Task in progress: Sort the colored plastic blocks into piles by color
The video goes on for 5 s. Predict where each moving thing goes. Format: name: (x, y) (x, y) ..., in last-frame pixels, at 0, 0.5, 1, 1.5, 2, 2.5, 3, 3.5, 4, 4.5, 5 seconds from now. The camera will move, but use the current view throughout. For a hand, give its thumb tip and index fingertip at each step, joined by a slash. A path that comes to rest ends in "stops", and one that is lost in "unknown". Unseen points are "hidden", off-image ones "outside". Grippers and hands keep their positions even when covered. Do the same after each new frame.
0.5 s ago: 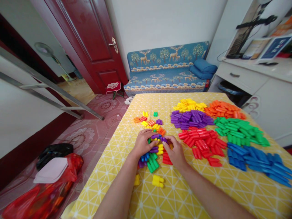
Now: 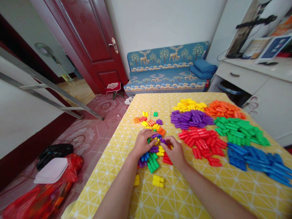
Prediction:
purple plastic block: (164, 141) (164, 142) (164, 142) (171, 137) (192, 124) (195, 114) hidden hidden hidden hidden hidden
right hand: (162, 143)/(164, 141) (162, 144)/(165, 143) (163, 144)/(165, 141) (170, 140)/(173, 137) (190, 126)/(193, 122) (193, 115)/(194, 112) (164, 141)/(160, 129) (164, 139)/(161, 131) (165, 134)/(165, 128) (166, 133)/(164, 130) (165, 136)/(162, 129)

